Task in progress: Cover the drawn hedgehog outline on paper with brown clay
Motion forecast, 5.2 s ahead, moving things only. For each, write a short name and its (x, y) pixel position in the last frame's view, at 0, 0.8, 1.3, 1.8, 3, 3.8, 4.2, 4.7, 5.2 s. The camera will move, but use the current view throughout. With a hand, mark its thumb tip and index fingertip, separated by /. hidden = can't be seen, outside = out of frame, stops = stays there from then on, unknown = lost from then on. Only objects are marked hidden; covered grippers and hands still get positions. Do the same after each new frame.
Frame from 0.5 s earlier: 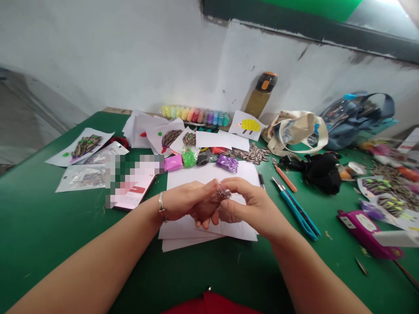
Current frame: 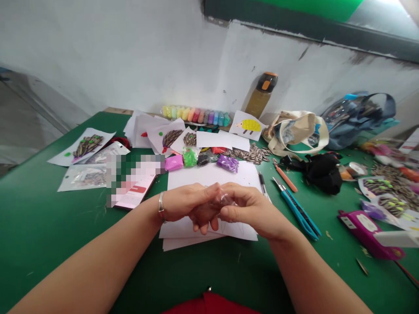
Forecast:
clear bag of brown clay: (211, 209) (212, 214) (216, 211) (215, 205) (197, 173) stops
small pinch of brown clay: hidden hidden hidden hidden (245, 192) (240, 202) stops
left hand: (222, 183)/(222, 224) (227, 190)/(223, 230) (229, 191)/(223, 224) (225, 183)/(224, 214) (205, 179)/(200, 165) (235, 222)/(237, 203) stops
right hand: (222, 214)/(217, 205) (222, 229)/(220, 223) (223, 222)/(221, 222) (230, 217)/(236, 208) (248, 202)/(244, 198) (244, 206)/(237, 205) (253, 208)/(242, 211) (255, 210)/(242, 209) (250, 214)/(241, 216)

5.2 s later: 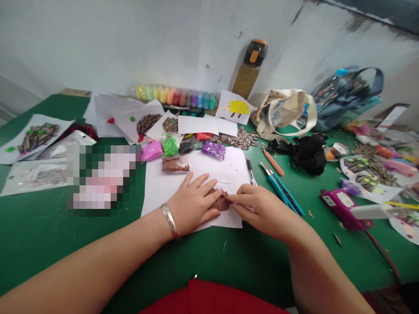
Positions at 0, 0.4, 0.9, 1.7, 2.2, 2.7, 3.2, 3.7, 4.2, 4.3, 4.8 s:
left hand: (219, 212)/(222, 192) (218, 212)/(222, 192) (217, 211)/(219, 187) (217, 211)/(217, 187) (217, 212)/(217, 186) (217, 211)/(217, 187) (216, 211)/(217, 187) (216, 209)/(218, 188) (217, 208)/(219, 187) (217, 207)/(218, 186) (214, 207)/(213, 189)
right hand: (235, 203)/(226, 205) (234, 202)/(225, 199) (228, 203)/(221, 198) (226, 198)/(220, 196) (226, 198)/(220, 194) (222, 200)/(219, 197) (222, 200)/(221, 198) (220, 201)/(220, 198) (217, 201)/(217, 194) (216, 201)/(217, 196) (217, 200)/(218, 197)

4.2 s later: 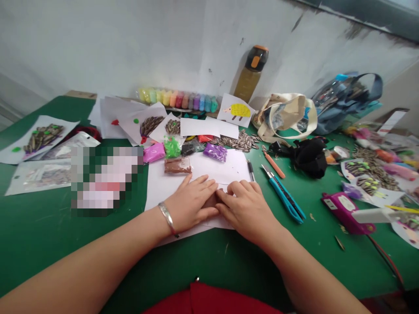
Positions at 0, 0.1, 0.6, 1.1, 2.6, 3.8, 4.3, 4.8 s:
left hand: (218, 210)/(220, 189) (218, 210)/(219, 188) (215, 209)/(214, 191) (216, 210)/(214, 191) (216, 213)/(216, 190) (216, 222)/(221, 191) stops
right hand: (218, 203)/(218, 197) (217, 203)/(218, 198) (218, 203)/(219, 200) (216, 203)/(217, 201) (232, 197)/(221, 197) (241, 201)/(227, 202) (238, 200)/(223, 198) (240, 198)/(225, 198)

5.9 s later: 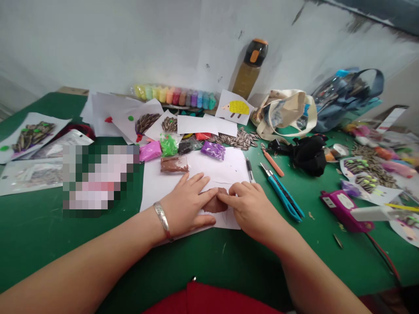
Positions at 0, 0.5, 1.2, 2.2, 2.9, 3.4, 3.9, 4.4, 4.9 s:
right hand: (235, 200)/(218, 198) (233, 201)/(217, 199) (244, 202)/(226, 206) (252, 215)/(233, 204) (247, 215)/(231, 207) (243, 216)/(226, 208) (241, 215)/(224, 207) (225, 219)/(222, 201) (226, 218)/(224, 201)

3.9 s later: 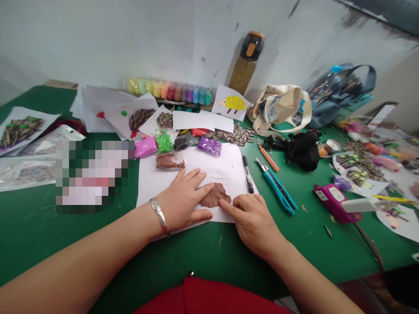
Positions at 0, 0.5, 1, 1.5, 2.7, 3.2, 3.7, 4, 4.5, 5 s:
right hand: (236, 209)/(219, 202) (221, 213)/(218, 196) (222, 212)/(220, 196) (225, 207)/(222, 195) (229, 197)/(224, 187) (225, 199)/(221, 187) (223, 200)/(220, 186) (225, 200)/(222, 186) (223, 205)/(219, 192) (232, 203)/(227, 193)

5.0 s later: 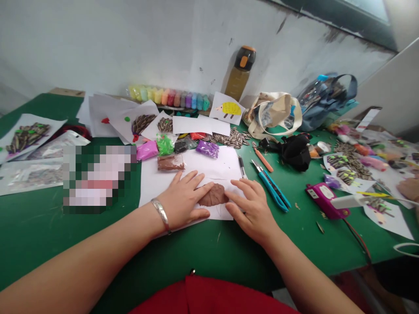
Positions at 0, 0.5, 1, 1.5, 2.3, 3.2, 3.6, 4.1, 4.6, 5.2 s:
left hand: (208, 213)/(212, 185) (208, 212)/(211, 186) (209, 213)/(212, 185) (208, 212)/(211, 186) (209, 213)/(211, 186) (209, 213)/(211, 186) (209, 212)/(211, 185) (209, 213)/(209, 183) (201, 209)/(200, 183) (200, 210)/(198, 183)
right hand: (229, 202)/(225, 192) (224, 203)/(222, 191) (222, 202)/(220, 187) (231, 202)/(226, 191) (227, 201)/(224, 194) (229, 206)/(223, 197) (235, 202)/(228, 193) (229, 192)/(222, 181) (224, 188)/(207, 182) (222, 187)/(204, 181)

